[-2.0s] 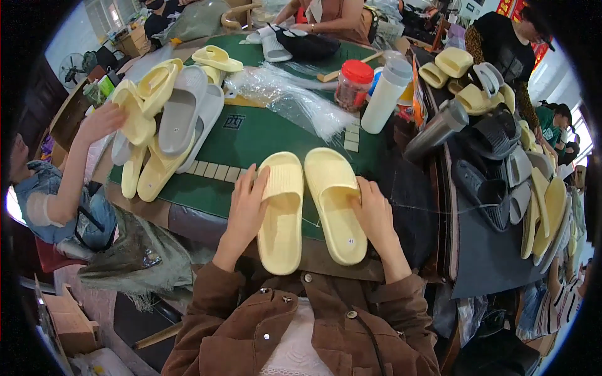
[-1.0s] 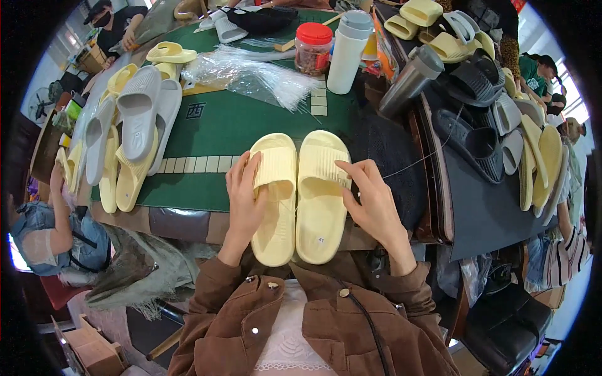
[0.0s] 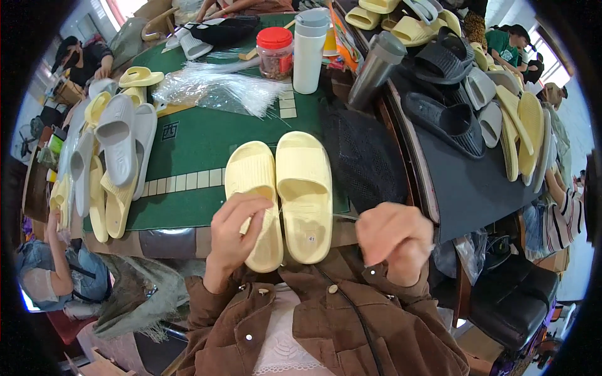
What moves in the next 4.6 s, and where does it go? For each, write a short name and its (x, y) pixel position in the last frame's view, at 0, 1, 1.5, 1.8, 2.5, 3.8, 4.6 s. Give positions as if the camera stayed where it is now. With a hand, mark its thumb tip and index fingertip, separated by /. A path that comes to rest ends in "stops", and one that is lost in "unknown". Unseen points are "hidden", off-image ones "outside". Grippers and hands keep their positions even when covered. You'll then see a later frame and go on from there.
thin clear plastic loop tie: (339, 217) (304, 202) (301, 269) (299, 269) (300, 240) hidden (270, 131)
left hand: (260, 211)/(267, 205) (272, 224)/(274, 219) (282, 276)/(283, 271) (277, 279)/(274, 272) (273, 255)/(272, 249) (284, 220)/(264, 188) (288, 198)/(271, 195)
right hand: (382, 241)/(371, 254) (325, 196)/(317, 184) (311, 253)/(303, 238) (324, 260)/(323, 251) (330, 239)/(330, 231) (297, 219)/(299, 193) (290, 207)/(292, 186)

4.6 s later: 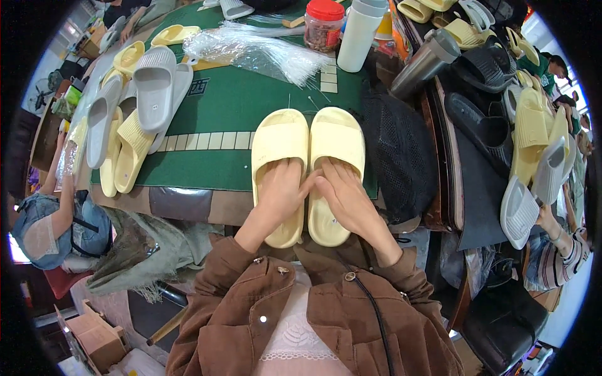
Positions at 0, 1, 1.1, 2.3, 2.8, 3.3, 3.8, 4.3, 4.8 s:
thin clear plastic loop tie: (309, 102) (293, 97) (293, 97) hidden (308, 93) (311, 100) (309, 104) (303, 101) (299, 102)
left hand: (316, 174)/(297, 167) (317, 169)/(300, 171) (316, 169)/(300, 171) (305, 104)/(309, 94) (297, 105)/(301, 101) (299, 110)/(303, 107) (299, 107)/(305, 104) (299, 108)/(302, 103) (298, 109)/(300, 104)
right hand: (318, 183)/(323, 163) (305, 103)/(300, 93) (304, 102)/(297, 92) (312, 102)/(308, 96) (322, 94)/(320, 90) (318, 98)/(317, 93) (315, 100)/(315, 95) (309, 104)/(308, 98) (306, 104)/(300, 97)

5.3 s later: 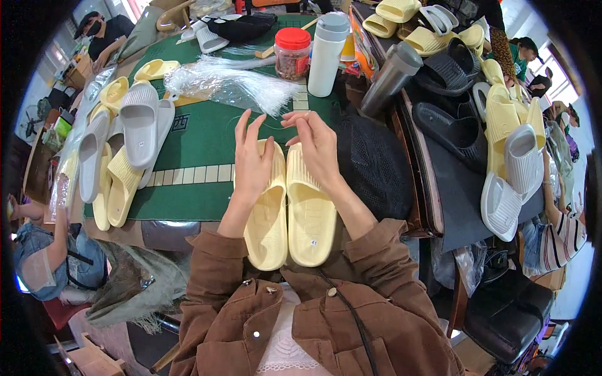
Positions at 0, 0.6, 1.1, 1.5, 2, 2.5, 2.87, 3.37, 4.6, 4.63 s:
pale yellow slipper: (267, 209) (267, 209) (267, 209) (267, 209) (267, 209) (267, 209) (267, 209) (266, 202) (112, 90) (107, 86)
pale yellow slipper with size sticker: (311, 204) (311, 204) (311, 204) (311, 204) (311, 204) (311, 204) (311, 204) (311, 204) (162, 80) (149, 72)
light gray slipper: (500, 206) (500, 206) (500, 206) (500, 206) (489, 207) (484, 198) (459, 197) (457, 196) (453, 194) (453, 193)
light gray slipper with size sticker: (522, 160) (522, 160) (522, 160) (522, 160) (514, 158) (509, 160) (486, 162) (484, 159) (480, 155) (480, 154)
thin clear plastic loop tie: hidden (324, 123) (537, 247) (538, 297) hidden hidden hidden hidden hidden hidden
left hand: (269, 138)/(264, 116) (271, 140)/(265, 119) (266, 141)/(264, 121) (264, 142)/(265, 125) (266, 143)/(267, 126) (272, 142)/(272, 128) (272, 138)/(274, 123) (294, 233)/(301, 204) (136, 87)/(133, 86) (129, 83)/(126, 78)
right hand: (297, 120)/(288, 122) (327, 120)/(309, 124) (532, 234)/(528, 218) (538, 223)/(546, 213) (503, 216)/(516, 198) (507, 192)/(512, 177) (484, 190)/(491, 173) (475, 192)/(484, 173) stops

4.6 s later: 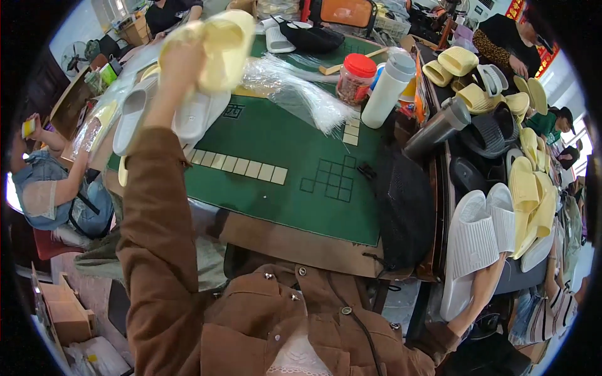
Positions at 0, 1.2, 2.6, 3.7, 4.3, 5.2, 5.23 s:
pale yellow slipper: (181, 49) (199, 49) stops
light gray slipper: (468, 249) (295, 197) (291, 204) (301, 199) (301, 199) (295, 202) (295, 201)
light gray slipper with size sticker: (501, 219) (342, 186) (345, 215) stops
thin clear plastic loop tie: hidden (413, 203) (411, 172) (375, 250) (388, 238) (346, 174) (344, 173)
left hand: (204, 55)/(202, 49) (256, 167)/(253, 139) (272, 187)/(287, 160) (320, 235)/(329, 235) (293, 230)/(304, 225) (301, 238)/(295, 195) (304, 240)/(296, 194)
right hand: (486, 255)/(501, 239) (319, 191)/(331, 174) (364, 211)/(366, 189) (411, 265)/(403, 268) (452, 229)/(457, 191) (347, 229)/(347, 223) (344, 227)/(345, 218)

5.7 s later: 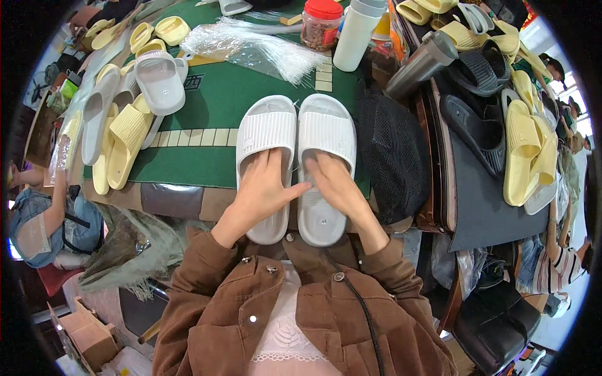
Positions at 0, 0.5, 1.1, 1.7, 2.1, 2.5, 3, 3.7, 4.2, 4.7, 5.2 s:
thin clear plastic loop tie: (295, 103) hidden hidden (301, 104) (288, 91) hidden hidden (304, 94) (298, 92) (298, 93) (303, 94)
left hand: (305, 187)/(279, 142) (308, 166)/(285, 150) (308, 162)/(287, 153) (309, 162)/(289, 150) (308, 162)/(287, 150) (310, 163)/(289, 151) (299, 183)/(287, 155) (298, 94)/(301, 92) (294, 93)/(294, 92) (297, 98)/(296, 96) (299, 99)/(300, 88)
right hand: (309, 163)/(311, 154) (309, 159)/(310, 152) (333, 102)/(329, 102) (306, 106)/(313, 105) (293, 85)/(293, 83) (272, 103)/(266, 100) (289, 96)/(288, 92) (308, 89)/(308, 86) (308, 94)/(306, 88) (305, 95)/(301, 88) (310, 91)/(305, 89)

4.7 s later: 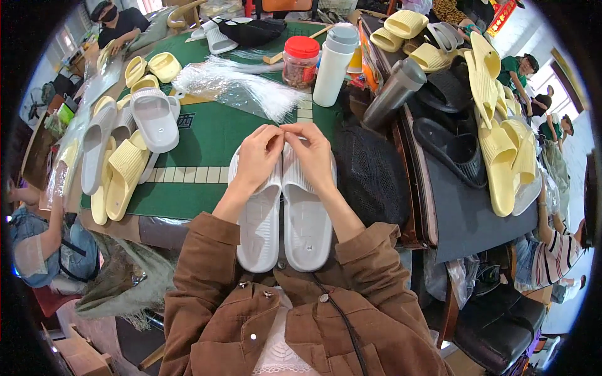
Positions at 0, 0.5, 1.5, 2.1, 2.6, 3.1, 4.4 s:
light gray slipper: (258, 208) (258, 208) (258, 208) (258, 208) (258, 208) (257, 200) (124, 89)
nested pair of pale yellow slippers: (483, 79) (483, 79) (483, 79) (483, 79) (483, 83) (493, 98) (283, 155)
thin clear plastic loop tie: hidden hidden (289, 129) (409, 152) (401, 146) (416, 164) hidden
left hand: (282, 137)/(281, 135) (283, 138)/(284, 127) (272, 140)/(278, 126) (269, 140)/(275, 134) (267, 165)/(273, 156) (301, 214)/(294, 188) (222, 157)/(219, 138)
right hand: (289, 134)/(285, 127) (293, 130)/(289, 127) (338, 113)/(319, 117) (499, 125)/(486, 120) (465, 122)/(473, 112) (493, 136)/(492, 139) (316, 237)/(308, 208)

